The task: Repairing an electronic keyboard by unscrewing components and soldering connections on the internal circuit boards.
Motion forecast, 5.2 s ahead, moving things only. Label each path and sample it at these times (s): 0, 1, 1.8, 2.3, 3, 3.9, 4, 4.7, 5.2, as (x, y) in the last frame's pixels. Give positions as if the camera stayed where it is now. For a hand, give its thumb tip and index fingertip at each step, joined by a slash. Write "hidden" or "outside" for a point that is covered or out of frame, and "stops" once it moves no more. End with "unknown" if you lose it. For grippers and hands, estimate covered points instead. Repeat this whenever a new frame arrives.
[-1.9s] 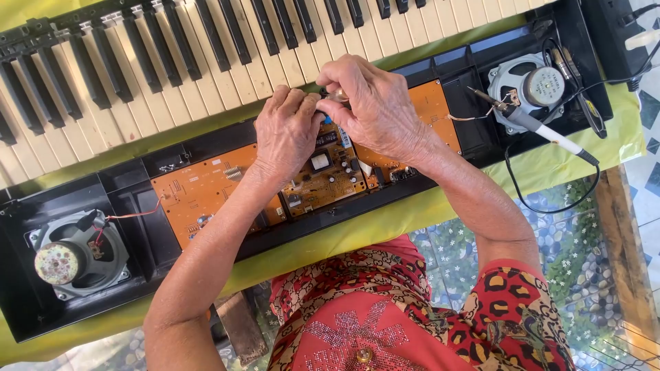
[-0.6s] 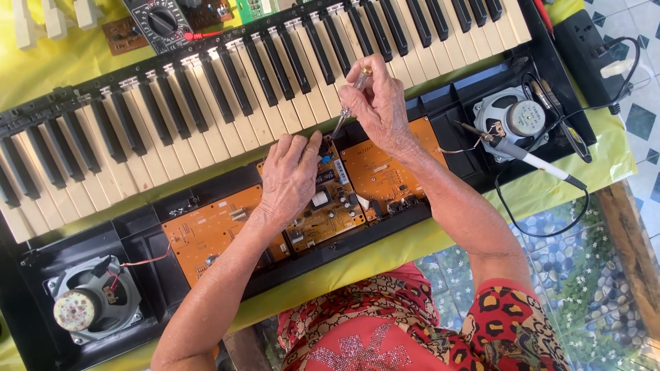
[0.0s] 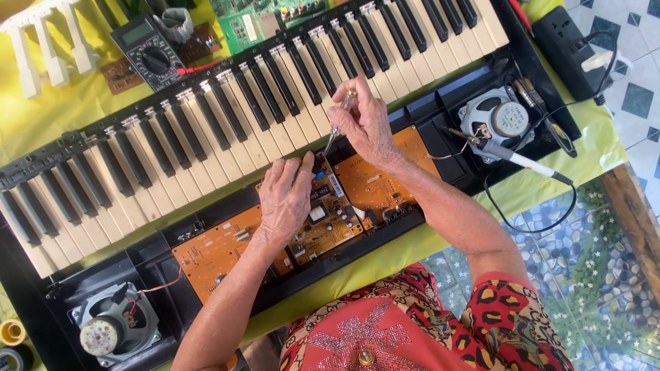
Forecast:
clear-handled tester screwdriver: (338, 124) (330, 119) (330, 116) (333, 113) (326, 124) stops
right hand: (329, 106)/(337, 100) (317, 100)/(322, 92) (316, 103)/(321, 92) (320, 96)/(325, 91) (311, 109)/(316, 99) (311, 118)/(315, 105) (310, 117)/(315, 104) (311, 129)/(313, 114) (307, 117)/(309, 104)

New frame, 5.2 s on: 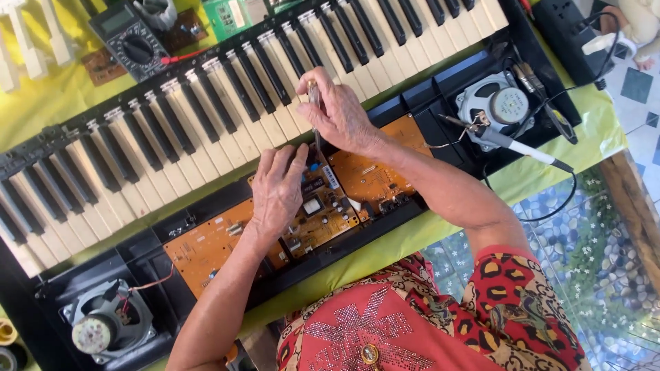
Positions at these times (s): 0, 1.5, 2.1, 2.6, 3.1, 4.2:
clear-handled tester screwdriver: (316, 115) (323, 124) (297, 165) (310, 138) (322, 113) (326, 114)
right hand: (299, 106)/(301, 92) (307, 112)/(312, 104) (296, 170)/(285, 170) (300, 149)/(294, 157) (307, 96)/(315, 88) (313, 102)/(317, 99)

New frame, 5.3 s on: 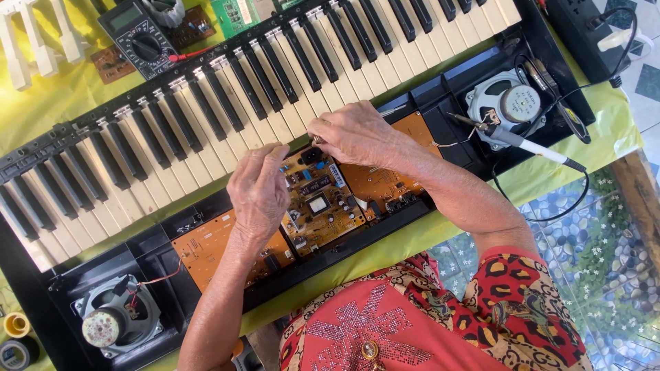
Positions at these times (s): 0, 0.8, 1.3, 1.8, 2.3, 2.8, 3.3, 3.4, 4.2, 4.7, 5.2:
clear-handled tester screwdriver: (357, 125) (359, 126) (361, 126) (356, 134) (355, 132) (359, 138) (361, 136) (360, 136) (357, 140) (354, 140) (360, 140)
left hand: (272, 162)/(287, 149) (295, 172)/(294, 157) stops
right hand: (320, 145)/(316, 132) (325, 138)/(328, 141) (328, 137)/(330, 142) (332, 141)/(323, 140) (326, 140)/(324, 143) (338, 149)/(331, 146) (334, 154)/(335, 148) (331, 155)/(335, 149) (335, 155)/(326, 149) (331, 154)/(325, 148) (328, 149)/(327, 142)

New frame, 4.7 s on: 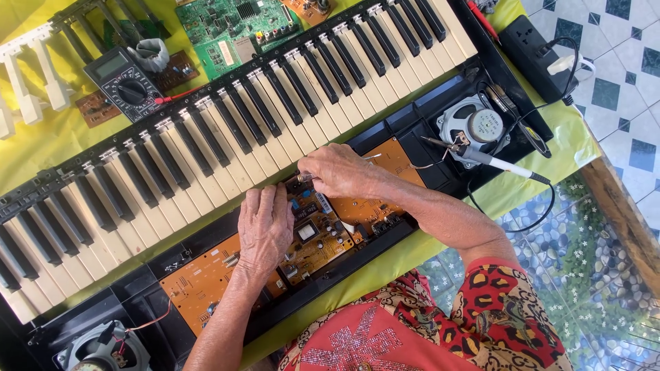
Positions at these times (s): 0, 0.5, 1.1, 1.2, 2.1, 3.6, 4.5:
clear-handled tester screwdriver: (338, 167) (344, 166) (342, 169) (343, 168) (342, 165) (351, 161) (341, 170)

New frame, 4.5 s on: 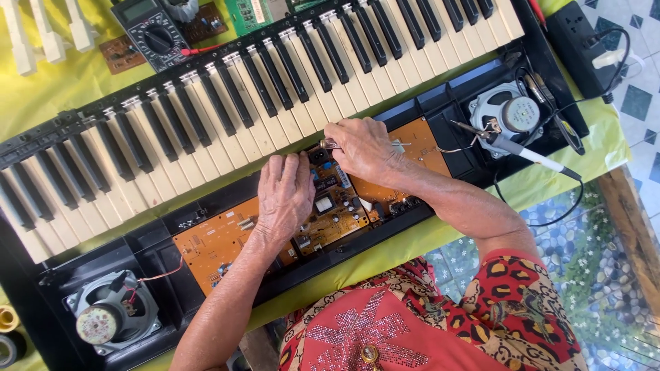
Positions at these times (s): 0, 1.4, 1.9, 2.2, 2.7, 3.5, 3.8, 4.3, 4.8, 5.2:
clear-handled tester screwdriver: (365, 144) (375, 139) (369, 143) (377, 137) (330, 152) (305, 157) (305, 160) (306, 162) (303, 170) (313, 156)
left hand: (310, 173)/(303, 154) (308, 173)/(302, 157) (308, 172)/(302, 155) (307, 175)/(300, 161) (284, 166)/(287, 167) (274, 168)/(283, 170) (275, 170)/(284, 170) (266, 170)/(277, 172) (272, 167)/(278, 171) (276, 169)/(280, 172)
right hand: (340, 145)/(335, 144) (346, 140)/(341, 140) (341, 140)/(337, 139) (340, 142)/(341, 136) (311, 170)/(312, 160) (294, 162)/(296, 156) (295, 164)/(297, 157) (296, 168)/(297, 160) (289, 178)/(289, 168) (300, 156)/(307, 156)

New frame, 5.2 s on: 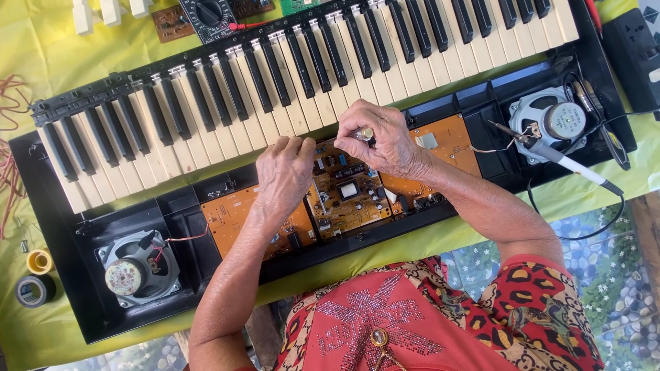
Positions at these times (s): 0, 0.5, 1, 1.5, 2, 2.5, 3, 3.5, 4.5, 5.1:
clear-handled tester screwdriver: (345, 138) (343, 144) (349, 136) (353, 127) (349, 130) (356, 128) (349, 137) (347, 138) (340, 159) (547, 155)
left hand: (304, 150)/(308, 153) (304, 149)/(307, 151) (302, 152)/(305, 154) (302, 150)/(308, 152) (301, 149)/(307, 151) (300, 148)/(306, 153) (298, 147)/(306, 151) (299, 148)/(305, 154) (300, 169)/(303, 169) (320, 230)/(316, 218)
right hand: (333, 137)/(339, 138) (331, 140)/(338, 141) (340, 130)/(348, 135) (344, 115)/(353, 119) (339, 121)/(348, 124) (347, 114)/(357, 121) (338, 134)/(345, 131) (336, 136)/(341, 133) (328, 158)/(333, 154) (546, 157)/(556, 156)

